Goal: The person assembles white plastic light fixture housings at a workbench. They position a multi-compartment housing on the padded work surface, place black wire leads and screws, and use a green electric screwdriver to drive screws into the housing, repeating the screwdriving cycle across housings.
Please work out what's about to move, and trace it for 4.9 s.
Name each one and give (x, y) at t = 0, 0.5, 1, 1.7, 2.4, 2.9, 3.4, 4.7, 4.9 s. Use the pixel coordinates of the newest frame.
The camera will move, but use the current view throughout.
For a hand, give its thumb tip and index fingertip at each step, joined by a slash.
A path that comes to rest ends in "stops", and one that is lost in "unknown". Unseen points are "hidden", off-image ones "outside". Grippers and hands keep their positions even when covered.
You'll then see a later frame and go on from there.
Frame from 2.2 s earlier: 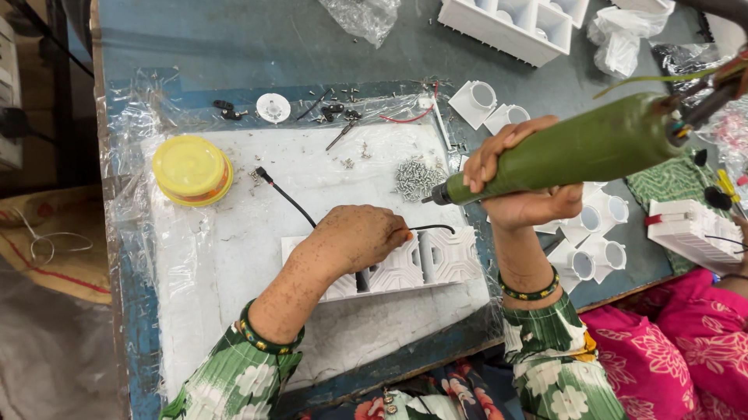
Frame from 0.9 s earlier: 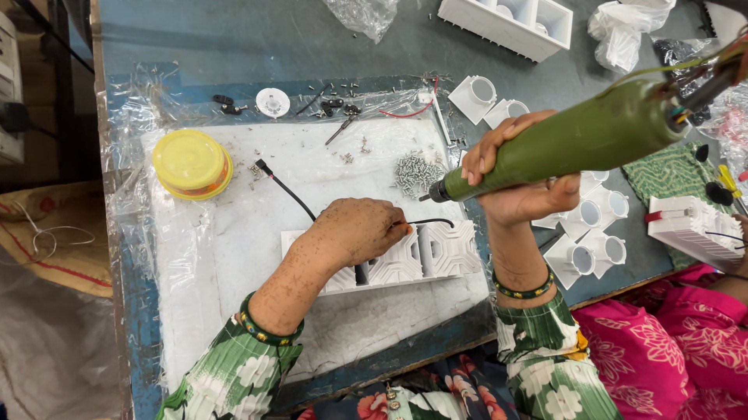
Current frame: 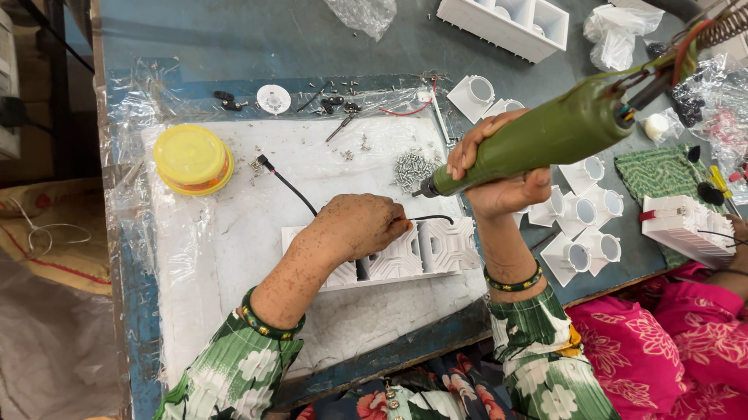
green electric screwdriver: (532, 138) (572, 144) (640, 173) (618, 213) (587, 221) (554, 217) (547, 220) (606, 135) (528, 116)
white three-compartment housing with black wire leads: (385, 253) (382, 254) (380, 254) (375, 257) (369, 264) (362, 265) (360, 264) (379, 250) (381, 253)
left hand: (409, 225)/(394, 227) (405, 226)/(392, 228) (395, 220)/(385, 226) (393, 223)/(386, 225) (384, 227)/(380, 227) (377, 227)/(375, 225) (376, 227)/(374, 224) (394, 215)/(380, 219) (396, 210)/(372, 220)
right hand: (550, 174)/(492, 134) (594, 184)/(518, 144) (697, 229)/(573, 158) (642, 273)/(527, 202) (597, 276)/(494, 205) (578, 272)/(475, 205) (573, 273)/(469, 207) (623, 185)/(518, 138) (556, 149)/(480, 116)

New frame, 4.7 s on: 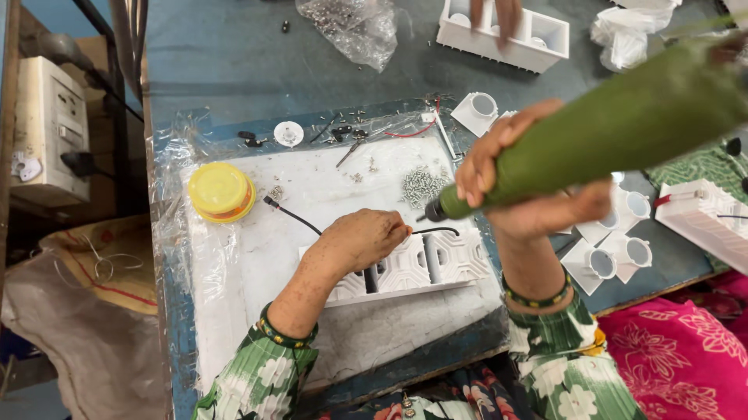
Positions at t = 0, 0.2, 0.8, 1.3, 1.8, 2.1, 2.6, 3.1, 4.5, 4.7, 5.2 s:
green electric screwdriver: (590, 138) (518, 127) (517, 152) (532, 144) (577, 158) (560, 194) (549, 200) (545, 202) (540, 198) (539, 195) (534, 194)
left hand: (406, 230)/(395, 236) (408, 226)/(387, 237) (412, 230)/(391, 244) (411, 233)/(397, 241) (401, 230)/(410, 231) stops
right hand: (611, 184)/(509, 148) (545, 155)/(475, 130) (536, 184)/(479, 150) (551, 177)/(487, 146) (702, 184)/(552, 141) (678, 216)/(526, 182) (613, 233)/(497, 194) (601, 238)/(492, 192) (590, 237)/(477, 195) (589, 239)/(476, 196) (582, 234)/(472, 195)

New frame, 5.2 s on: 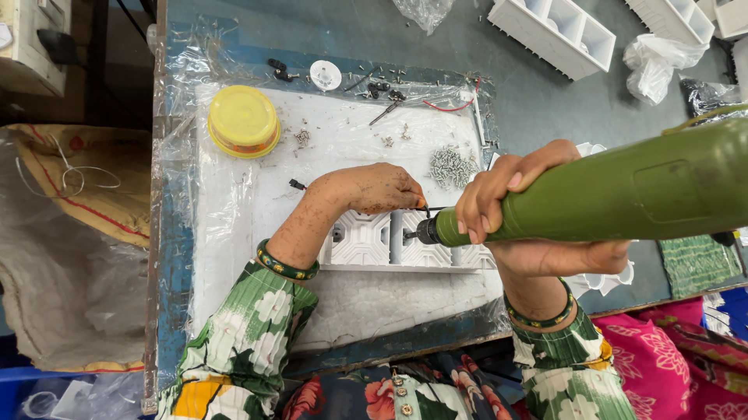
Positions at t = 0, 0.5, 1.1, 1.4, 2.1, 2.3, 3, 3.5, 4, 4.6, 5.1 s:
green electric screwdriver: (598, 198) (597, 207) (586, 215) (589, 218) (570, 230) (557, 240) (739, 199) (589, 167) (578, 166) (574, 164) (609, 159)
white three-compartment housing with black wire leads: (408, 240) (410, 241) (409, 246) (410, 246) (410, 252) (416, 259) (389, 237) (387, 242) (394, 244) stops
left hand: (419, 204)/(421, 210) (420, 204)/(422, 212) (422, 206)/(422, 216) (424, 206)/(424, 215) (435, 214)/(428, 219) (435, 217)/(425, 227) (392, 198)/(394, 204) (394, 203)/(389, 208) (400, 204)/(397, 211) (404, 202)/(400, 212) (404, 203)/(403, 212)
right hand: (643, 248)/(525, 186) (635, 263)/(520, 195) (649, 269)/(534, 201) (661, 273)/(542, 205) (650, 262)/(525, 213) (642, 272)/(531, 228) (726, 264)/(591, 174) (606, 206)/(544, 152) (595, 203)/(535, 155) (590, 199)/(534, 150) (628, 198)/(558, 149)

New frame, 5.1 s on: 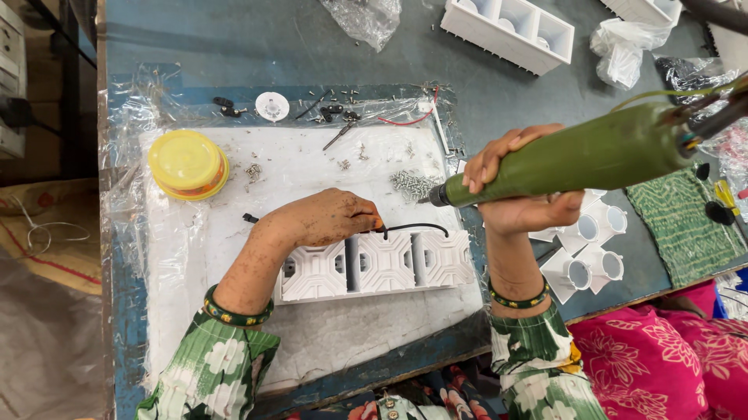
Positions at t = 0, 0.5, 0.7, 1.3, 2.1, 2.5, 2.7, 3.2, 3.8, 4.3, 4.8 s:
green electric screwdriver: (567, 157) (597, 184) (594, 200) (527, 210) (530, 231) (526, 223) (507, 218) (487, 232) (579, 155) (540, 145) (531, 131)
right hand: (590, 196)/(517, 151) (729, 232)/(585, 156) outside/(592, 169) (601, 257)/(473, 199) (591, 288)/(470, 221) (559, 285)/(441, 215) (532, 281)/(418, 215) (505, 303)/(400, 219) (651, 204)/(527, 142) (562, 176)/(497, 139) (558, 162)/(491, 130)

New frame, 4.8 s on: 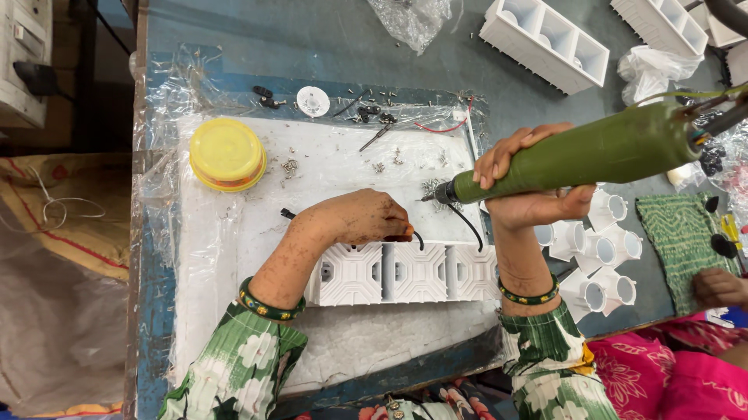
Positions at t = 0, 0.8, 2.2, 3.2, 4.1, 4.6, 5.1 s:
green electric screwdriver: (573, 155) (570, 189) (512, 212) (516, 226) (509, 226) (485, 207) (511, 216)
white three-compartment housing with black wire leads: (407, 273) (417, 263) stops
left hand: (406, 231)/(401, 238) (415, 214)/(403, 228) (433, 210)/(419, 222) (436, 210)/(419, 225) (433, 211)/(416, 225) stops
right hand: (599, 190)/(528, 149) (719, 217)/(632, 137) (680, 248)/(531, 187) (667, 264)/(524, 207) (661, 263)/(515, 206) (626, 242)/(477, 184) (663, 251)/(514, 198)

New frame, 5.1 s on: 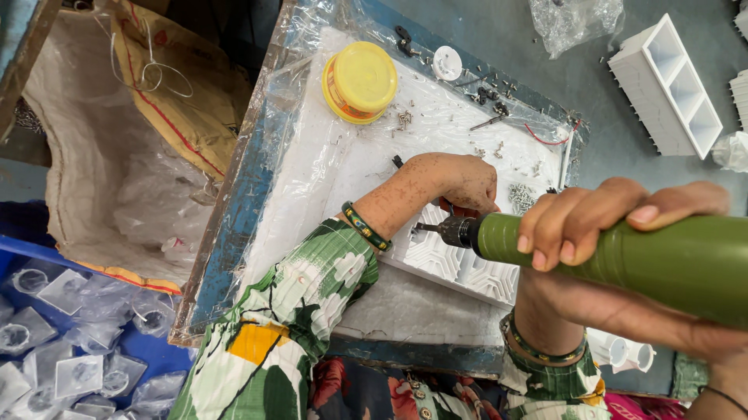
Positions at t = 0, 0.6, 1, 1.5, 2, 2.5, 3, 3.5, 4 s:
green electric screwdriver: (619, 254) (619, 250) (629, 257) (622, 231) (623, 228) (628, 223) (612, 233) (620, 249) (617, 253)
right hand: outside/(634, 239) outside/(632, 225) outside/(656, 234) outside/(644, 196) outside/(634, 201) outside/(673, 195) outside/(624, 206) outside/(633, 225) outside/(646, 230)

